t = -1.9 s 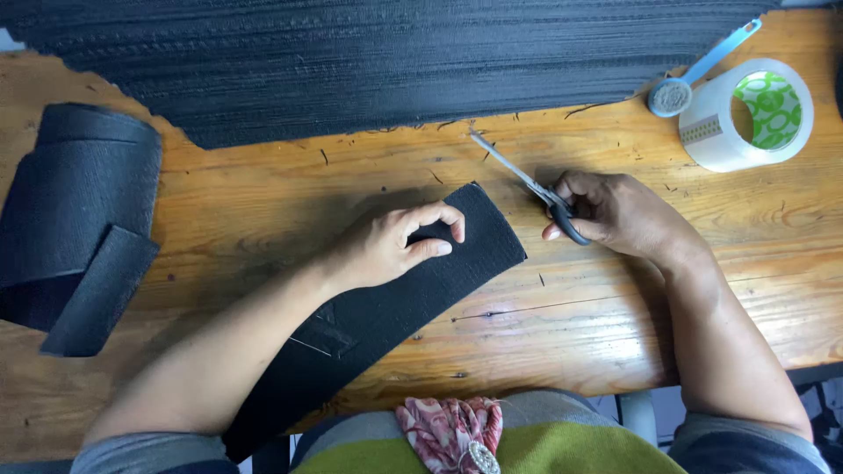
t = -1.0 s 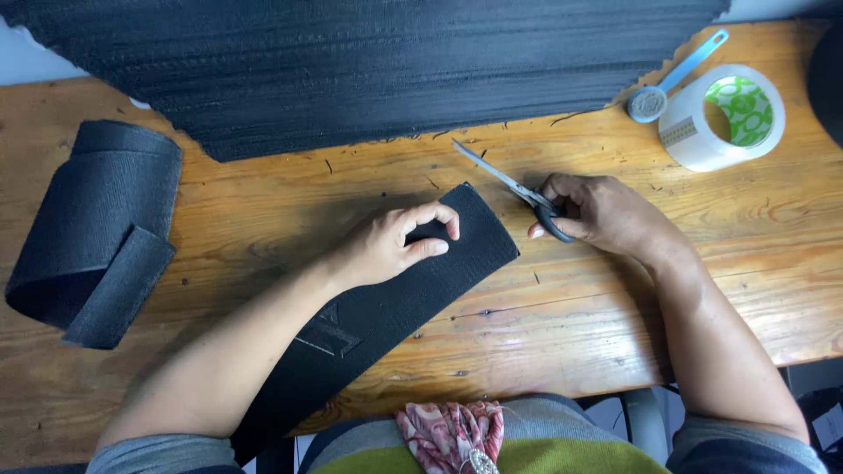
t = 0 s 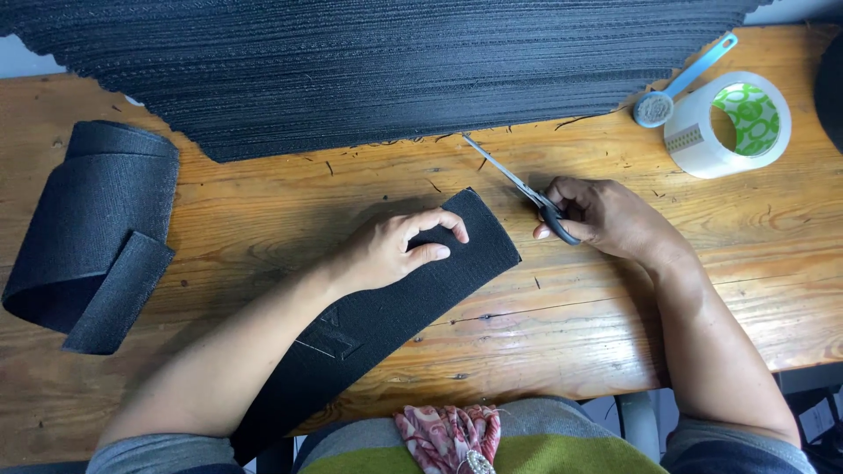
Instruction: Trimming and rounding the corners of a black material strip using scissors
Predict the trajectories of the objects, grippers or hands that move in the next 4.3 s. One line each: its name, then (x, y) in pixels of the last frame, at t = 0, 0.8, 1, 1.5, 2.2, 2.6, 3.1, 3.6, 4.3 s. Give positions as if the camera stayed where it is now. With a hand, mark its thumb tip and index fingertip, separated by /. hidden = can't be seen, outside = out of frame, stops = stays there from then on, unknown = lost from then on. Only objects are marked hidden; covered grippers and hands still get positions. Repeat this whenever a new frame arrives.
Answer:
black-handled scissors: (529, 194) (527, 201) (525, 207) (529, 225) (515, 232) stops
right hand: (539, 233)/(549, 217) (535, 242)/(548, 217) (539, 247)/(553, 224) (543, 268)/(561, 253) (520, 279)/(545, 253) (519, 277)/(542, 253) (516, 272)/(539, 257) (515, 270)/(542, 260) (519, 269)/(545, 261)

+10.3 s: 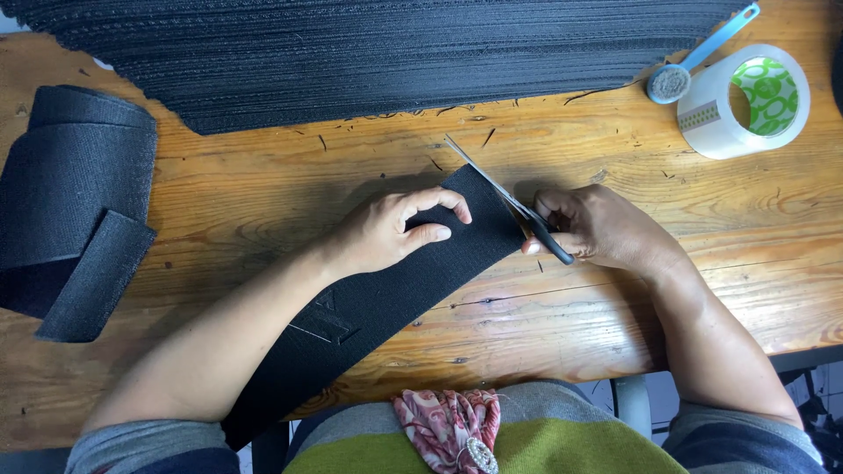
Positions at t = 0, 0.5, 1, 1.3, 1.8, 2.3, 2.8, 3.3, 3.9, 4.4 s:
black-handled scissors: (515, 203) (513, 203) (511, 205) (510, 206) (510, 205) (506, 205) (531, 195) (521, 193) (516, 189) (514, 187)
right hand: (524, 249)/(548, 232) (522, 247)/(549, 235) (520, 249)/(543, 236) (518, 248)/(541, 236) (519, 247)/(543, 238) (513, 248)/(538, 245) (529, 238)/(545, 224) (533, 230)/(543, 213) (533, 244)/(550, 213) (532, 238)/(552, 209)

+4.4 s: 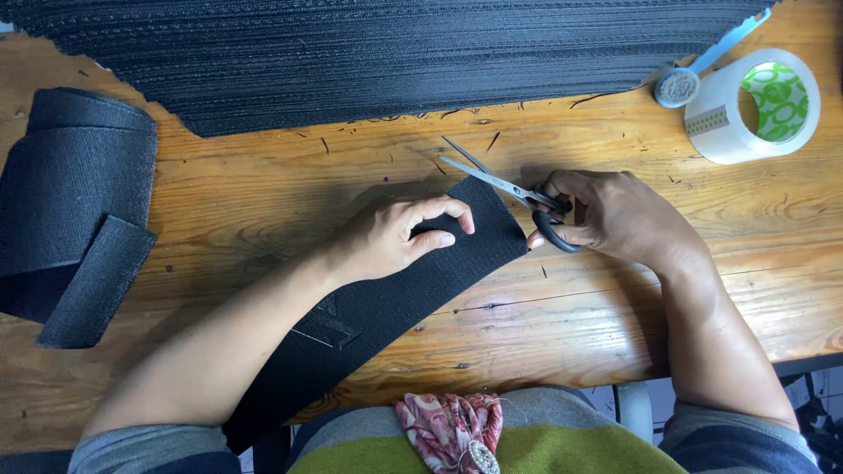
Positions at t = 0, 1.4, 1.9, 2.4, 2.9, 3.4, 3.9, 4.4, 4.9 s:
black-handled scissors: (518, 192) (516, 194) (517, 194) (519, 195) (542, 191) (531, 204) stops
right hand: (535, 244)/(556, 215) (533, 242)/(550, 211) (532, 241)/(553, 213) (541, 242)/(566, 215) (553, 240)/(572, 215) (550, 252)/(576, 241) (546, 253)/(576, 243) stops

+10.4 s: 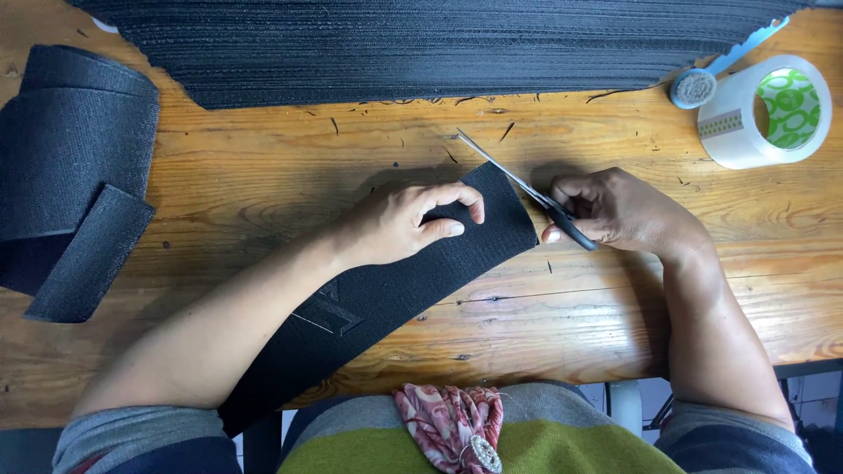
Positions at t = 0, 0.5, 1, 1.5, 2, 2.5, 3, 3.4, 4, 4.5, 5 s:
right hand: (545, 239)/(575, 227) (550, 241)/(583, 226) (548, 239)/(574, 229) (551, 242)/(562, 232) (544, 235)/(569, 224) (548, 237)/(573, 222) (548, 237)/(580, 219) (551, 236)/(594, 218) (555, 235)/(595, 219) (553, 234)/(591, 222) (555, 219)/(600, 209)

